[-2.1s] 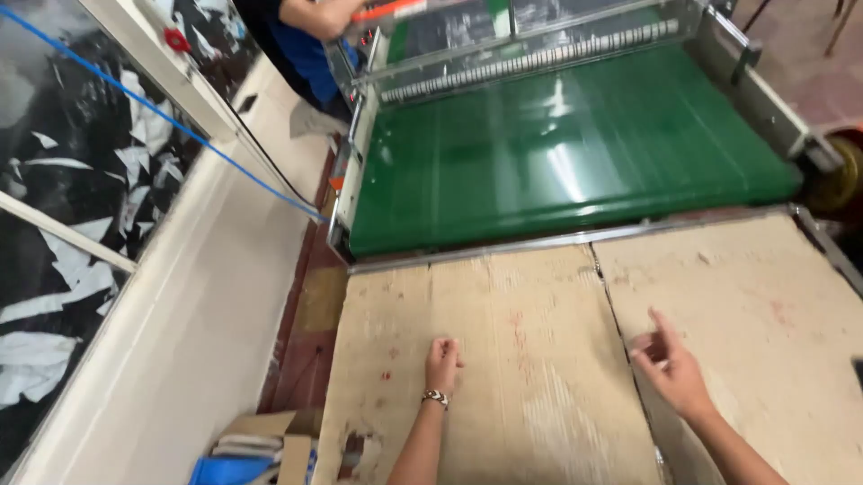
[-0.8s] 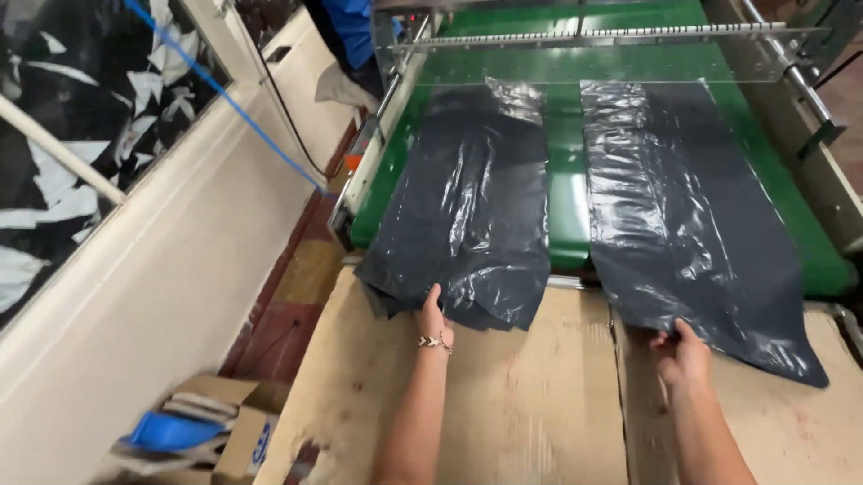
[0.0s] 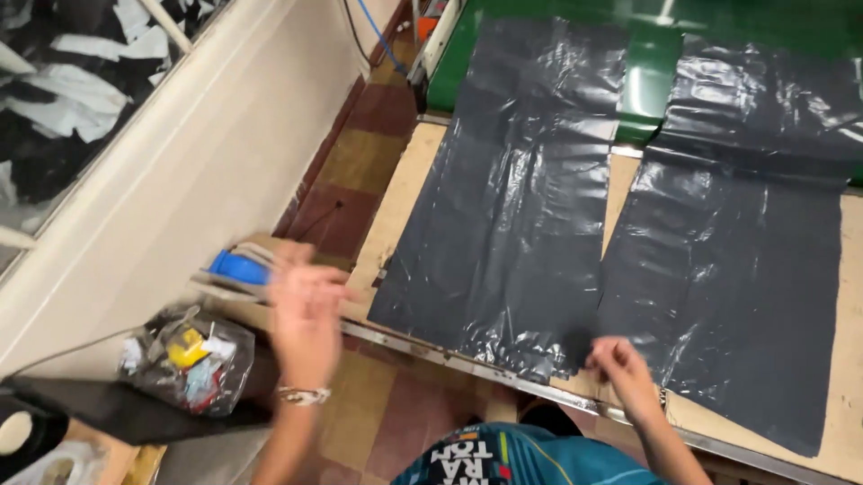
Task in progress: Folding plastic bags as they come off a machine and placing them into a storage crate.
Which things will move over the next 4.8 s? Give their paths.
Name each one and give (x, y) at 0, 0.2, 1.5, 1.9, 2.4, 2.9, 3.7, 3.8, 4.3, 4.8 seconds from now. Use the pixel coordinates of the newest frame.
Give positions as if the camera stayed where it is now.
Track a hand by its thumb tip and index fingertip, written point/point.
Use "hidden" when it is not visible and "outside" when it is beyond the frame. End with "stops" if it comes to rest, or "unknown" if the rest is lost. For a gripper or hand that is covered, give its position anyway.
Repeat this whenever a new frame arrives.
black plastic bag bundle: (512, 195) (512, 195) (519, 189) (517, 186) (521, 192) (524, 199) (540, 199) (539, 244) (517, 222) (522, 214)
left hand: (323, 286)/(352, 295) (131, 256)/(71, 252) (398, 269)/(384, 269) (402, 269)/(392, 269) (423, 279)/(404, 275) (421, 293)/(403, 273) (393, 319)/(408, 302) (356, 353)/(389, 331) (373, 118)/(374, 152) (452, 207)/(433, 205)
right hand: (599, 348)/(595, 349) (590, 305)/(595, 295) (565, 294)/(592, 289) (550, 292)/(575, 303) (549, 304)/(584, 295) (561, 307)/(574, 308) (589, 283)/(590, 266) (645, 376)/(617, 328) (643, 214)/(642, 201) (584, 155)/(617, 145)

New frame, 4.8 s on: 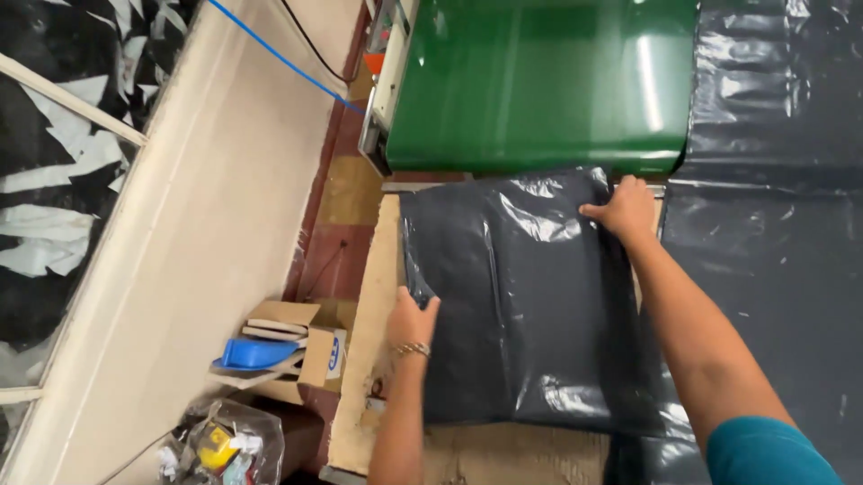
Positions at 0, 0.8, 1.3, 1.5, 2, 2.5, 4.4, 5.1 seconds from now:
black plastic bag bundle: (519, 296) (513, 351) (507, 373) (510, 368) (513, 377) (520, 387) (450, 389) (450, 389)
black plastic bag bundle: (775, 229) (775, 229) (775, 229) (775, 229) (775, 229) (775, 229) (720, 459) (674, 350)
left hand: (436, 299)/(413, 300) (393, 307)/(427, 306) (525, 357)/(517, 322) (510, 368)/(486, 327) (456, 464)/(448, 461) (451, 385)/(446, 376) outside (608, 346)/(587, 339)
right hand: (583, 210)/(624, 189) (613, 383)/(611, 375) (496, 354)/(492, 327) (522, 355)/(535, 316) (476, 464)/(470, 422) (552, 438)/(557, 440) unknown

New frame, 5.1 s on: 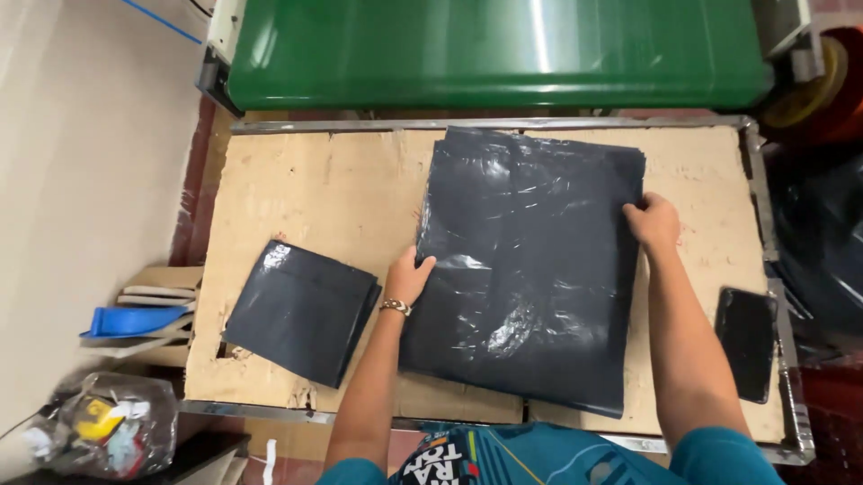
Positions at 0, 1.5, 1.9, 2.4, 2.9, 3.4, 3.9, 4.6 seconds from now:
black plastic bag bundle: (302, 313) (302, 313) (302, 313) (302, 313) (302, 313) (303, 311) (306, 354) outside
black plastic bag bundle: (526, 269) (509, 311) (527, 332) (564, 344) (533, 368) (329, 296) (325, 330) outside
left hand: (436, 258)/(424, 255) (438, 363)/(434, 327) (486, 414)/(476, 399) (535, 302)/(511, 294) (416, 385)/(406, 378) (244, 298)/(226, 295) (287, 314)/(285, 296) outside
right hand: (624, 207)/(634, 206) (589, 389)/(584, 368) (474, 417)/(476, 383) (591, 398)/(567, 391) (526, 366)/(534, 347) (328, 336)/(339, 320) (313, 368)/(348, 303) outside

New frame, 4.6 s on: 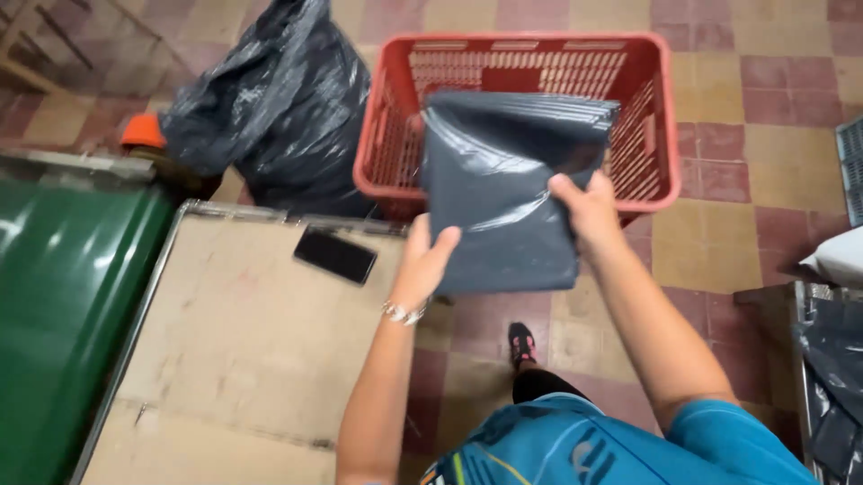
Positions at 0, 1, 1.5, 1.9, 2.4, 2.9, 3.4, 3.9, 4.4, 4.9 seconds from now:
black plastic bag bundle: (510, 195) (562, 167) (557, 170) (566, 167) hidden hidden hidden hidden hidden hidden
black plastic bag bundle: (510, 191) (562, 163) (557, 167) (566, 164) (574, 155) (574, 162) hidden hidden hidden hidden
black plastic bag bundle: hidden hidden hidden hidden hidden hidden hidden outside outside (212, 362)
left hand: (455, 232)/(442, 212) (528, 187)/(515, 181) (522, 186)/(518, 191) (551, 167)/(545, 176) (589, 159)/(574, 167) (632, 149)/(609, 164) (291, 327)/(304, 327) outside outside outside
right hand: (553, 176)/(560, 172) (580, 154)/(596, 159) (572, 152)/(596, 153) (576, 169)/(585, 173) (544, 157)/(535, 126) (539, 169)/(530, 136) (430, 163)/(423, 163) (148, 338)/(139, 350) (118, 321)/(133, 326) (325, 455)/(335, 475)

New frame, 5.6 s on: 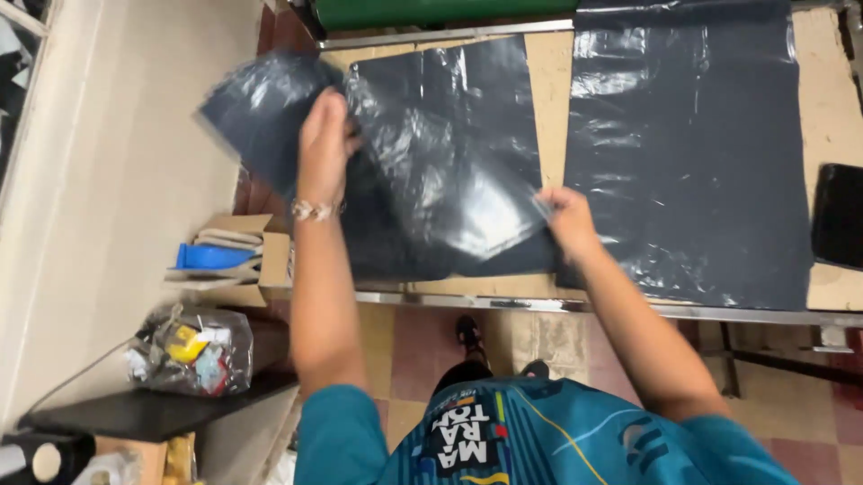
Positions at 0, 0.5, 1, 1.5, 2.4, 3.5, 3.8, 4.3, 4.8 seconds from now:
black plastic bag bundle: (411, 168) (426, 143) (428, 142) (442, 145) (434, 197) (450, 204) (463, 223) (442, 207) (403, 210)
black plastic bag bundle: (688, 141) (688, 141) (688, 141) (688, 141) (688, 141) (688, 141) (688, 141) (688, 141) (675, 110)
left hand: (344, 107)/(339, 102) (350, 243)/(341, 250) (354, 230)/(342, 225) (460, 180)/(456, 155) (350, 165)/(335, 156) (384, 277)/(376, 274) (410, 202)/(420, 211) (385, 182)/(381, 185) (609, 288)/(615, 239)
right hand: (528, 210)/(535, 202) (522, 212)/(535, 213) (533, 207)/(553, 194) (494, 75)/(509, 45) (514, 230)/(515, 213) (421, 287)/(427, 239) (463, 278)/(457, 278) (554, 253)/(553, 249) (769, 251)/(807, 256)

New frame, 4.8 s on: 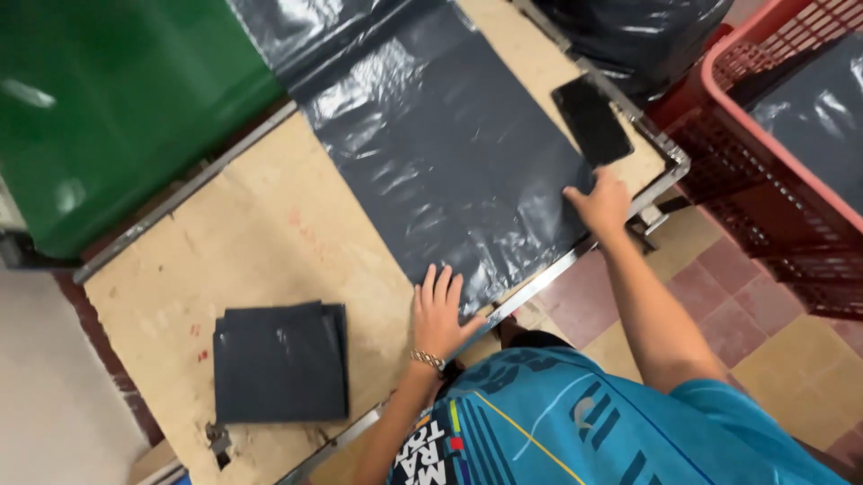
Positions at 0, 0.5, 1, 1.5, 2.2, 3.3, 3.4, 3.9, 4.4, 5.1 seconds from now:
black plastic bag bundle: (425, 135) (436, 124) (425, 135) (492, 293) (434, 187) (446, 225) (446, 225) (454, 233) (492, 217) (457, 263)
left hand: (483, 318)/(457, 277) (507, 304)/(471, 271) (436, 300)/(433, 281) outside (324, 190)/(318, 192) (336, 222)/(341, 227) (337, 233)/(334, 237) (471, 309)/(460, 308) (419, 200)/(422, 206) (372, 336)/(361, 332)
right hand: (570, 190)/(596, 176) (567, 193)/(581, 187) (565, 154)/(571, 110) (711, 272)/(674, 229) (445, 65)/(450, 45) (536, 210)/(530, 205) (546, 217)/(532, 207) (464, 311)/(447, 290) (531, 244)/(527, 256) (473, 266)/(468, 243)

